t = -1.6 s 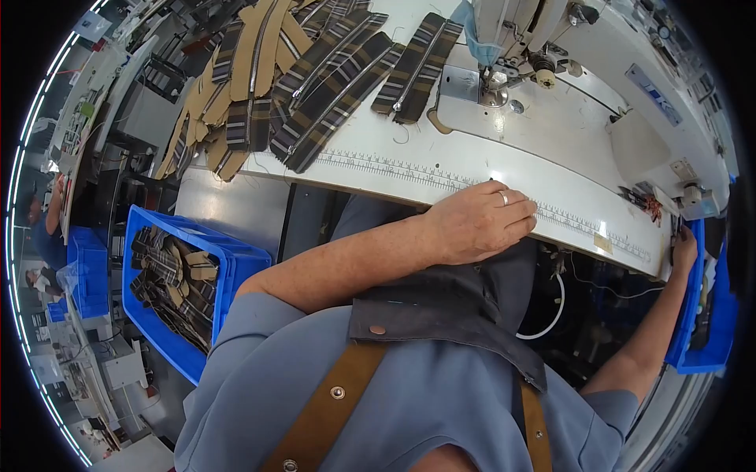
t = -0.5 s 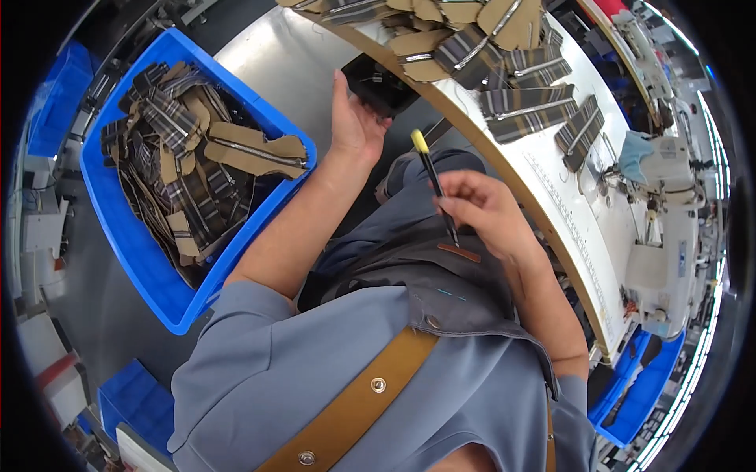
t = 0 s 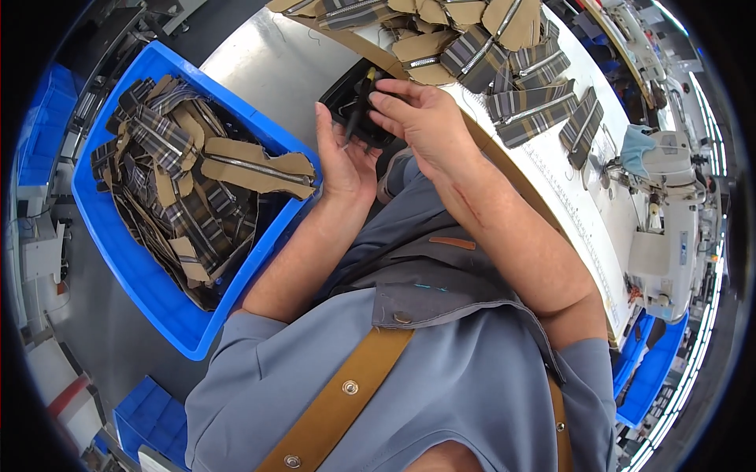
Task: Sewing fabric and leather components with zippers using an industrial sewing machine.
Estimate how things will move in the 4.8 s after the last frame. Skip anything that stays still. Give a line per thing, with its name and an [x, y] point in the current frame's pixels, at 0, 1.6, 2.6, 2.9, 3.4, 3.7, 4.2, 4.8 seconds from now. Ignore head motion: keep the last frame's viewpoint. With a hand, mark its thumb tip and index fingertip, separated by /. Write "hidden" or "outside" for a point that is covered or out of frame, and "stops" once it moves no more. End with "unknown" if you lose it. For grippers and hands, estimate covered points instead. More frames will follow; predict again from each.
plaid zipper panel with tan backing: [581, 126] [581, 126] [632, 145] [610, 223] [561, 226] [558, 216] [563, 216] [570, 213]
left hand: [310, 108]/[361, 101] [505, 226]/[507, 213] [647, 106]/[649, 106] [662, 154]/[660, 136] [580, 175]/[585, 165] [581, 173]/[583, 167] [585, 170]/[587, 163] [584, 174]/[593, 164]
right hand: [372, 95]/[375, 88] [621, 399]/[633, 394] [610, 240]/[620, 217] [643, 204]/[632, 165] [589, 206]/[591, 192] [586, 199]/[589, 191] [585, 194]/[588, 185] [588, 196]/[593, 184]

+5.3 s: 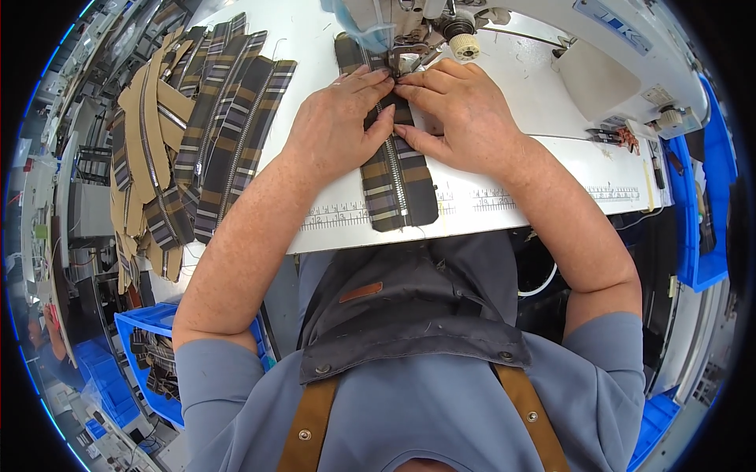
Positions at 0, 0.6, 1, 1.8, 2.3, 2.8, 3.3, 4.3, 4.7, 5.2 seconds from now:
plaid zipper panel with tan backing: [387, 136] [366, 65] [341, 34] [255, 13] [267, 18] stops
plaid zipper panel with tan backing: [246, 142] [246, 142] [246, 142] [246, 142] [338, 180] [401, 196] [395, 184] [388, 145] [375, 94] [357, 51]
left hand: [385, 109]/[388, 82] [386, 110]/[386, 84] [375, 86]/[380, 71] [286, 33]/[283, 22] [359, 97]/[334, 59] [382, 91]/[378, 79] [381, 74]/[368, 69] [391, 123]/[397, 104] [385, 116]/[396, 98] [382, 95]/[384, 75]
right hand: [404, 127]/[404, 91] [405, 127]/[406, 90] [408, 120]/[407, 88] [415, 117]/[408, 86] [409, 123]/[395, 85] [414, 124]/[397, 111] [412, 114]/[395, 98] [420, 156]/[414, 138] [414, 160]/[412, 134] [399, 139]/[407, 114]

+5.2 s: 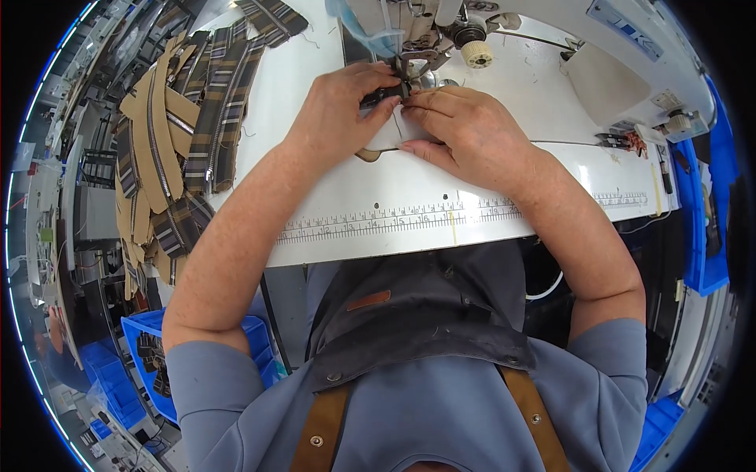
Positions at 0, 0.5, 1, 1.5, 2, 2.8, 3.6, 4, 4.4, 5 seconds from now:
plaid zipper panel with tan backing: [366, 57] [331, 37] [304, 189] [427, 160] [421, 198] [412, 201] [390, 124] [378, 73] [361, 47] [355, 52]
left hand: [391, 101]/[393, 80] [363, 88]/[379, 70] [260, 255]/[217, 273] [358, 107]/[334, 95] [374, 98]/[393, 86] [387, 101]/[398, 84] [387, 109]/[392, 94] [385, 107]/[391, 91] [379, 86]/[383, 72] [356, 23]/[348, 21]
right hand: [409, 146]/[418, 120] [413, 133]/[418, 120] [414, 121]/[408, 91] [426, 140]/[420, 110] [424, 134]/[406, 113] [424, 132]/[409, 114] [422, 134]/[408, 114] [414, 135]/[408, 122] stops

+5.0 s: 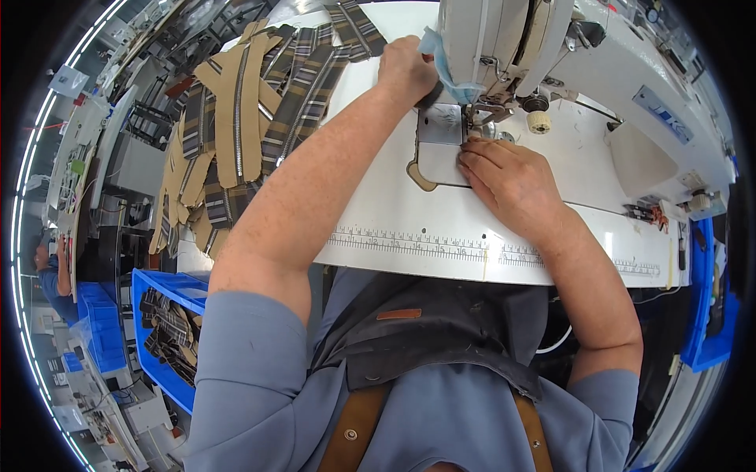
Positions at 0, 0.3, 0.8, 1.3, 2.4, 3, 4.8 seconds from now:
plaid zipper panel with tan backing: [430, 85] [337, 13] [363, 40] stops
plaid zipper panel with tan backing: [305, 106] [305, 106] [308, 115] [349, 169] [453, 224] [449, 225] [459, 133]
left hand: [435, 58]/[427, 53] [365, 26]/[351, 24] [338, 94]/[308, 85] [362, 108]/[366, 92] [453, 148]/[464, 125] [451, 157]/[460, 133] [468, 192]/[461, 146]
right hand: [467, 170]/[470, 161] [465, 169]/[467, 158] [471, 168]/[471, 158] [473, 165]/[471, 148] [483, 156]/[483, 149] [467, 172]/[476, 145] [472, 174]/[477, 140]

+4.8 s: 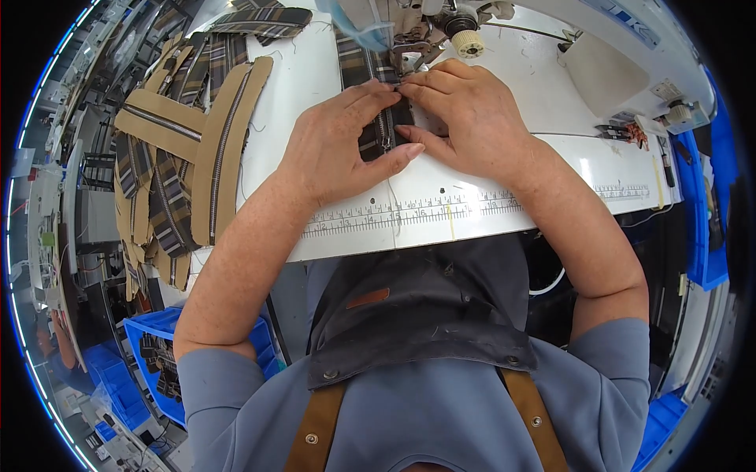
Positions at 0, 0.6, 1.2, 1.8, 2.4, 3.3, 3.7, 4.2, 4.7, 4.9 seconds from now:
plaid zipper panel with tan backing: [372, 85] [350, 42] [306, 32] [351, 253] [392, 223] [396, 198] [394, 176] [380, 112] [361, 59] [351, 40]
left hand: [411, 149]/[391, 100] [385, 106]/[380, 74] [289, 53]/[307, 47] [299, 147]/[292, 136] [402, 192]/[391, 129] [404, 151]/[391, 83] [399, 154]/[394, 92] [397, 146]/[394, 98] [391, 117]/[391, 85] [387, 93]/[386, 71]
right hand: [411, 128]/[408, 89] [408, 122]/[409, 88] [406, 119]/[405, 90] [404, 122]/[404, 104] [419, 135]/[415, 118] [412, 121]/[413, 92] stops

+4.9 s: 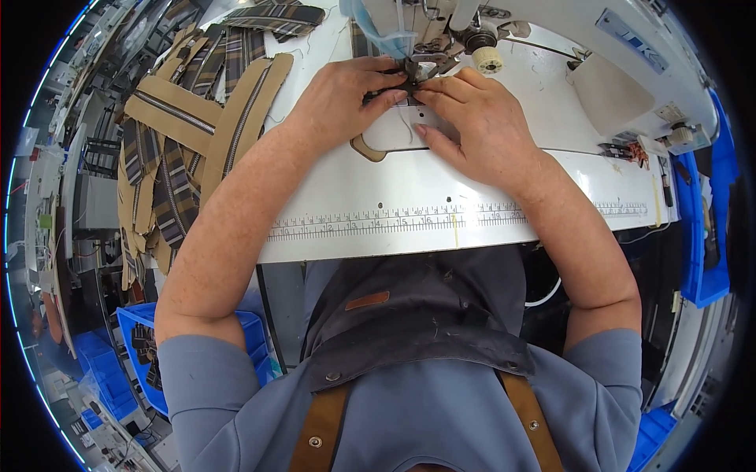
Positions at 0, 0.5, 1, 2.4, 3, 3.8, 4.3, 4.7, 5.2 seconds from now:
plaid zipper panel with tan backing: [370, 45] [363, 43] [379, 37] [275, 23] stops
plaid zipper panel with tan backing: [244, 122] [244, 122] [244, 122] [276, 172] [450, 198] [410, 199] [405, 189] [402, 177] [392, 121]
left hand: [400, 99]/[400, 78] [356, 43]/[332, 41] [395, 54]/[349, 35] [304, 92]/[290, 71] [404, 95]/[397, 101] [401, 83]/[388, 75] [393, 76]/[378, 67] [409, 159]/[408, 117] [407, 155]/[407, 116]
right hand: [428, 127]/[425, 96] [435, 110]/[439, 100] [440, 113]/[441, 100] [420, 140]/[420, 117] [407, 129]/[410, 138] [426, 121]/[413, 112] [426, 121]/[413, 102] [422, 131]/[421, 99] [420, 133]/[420, 98]

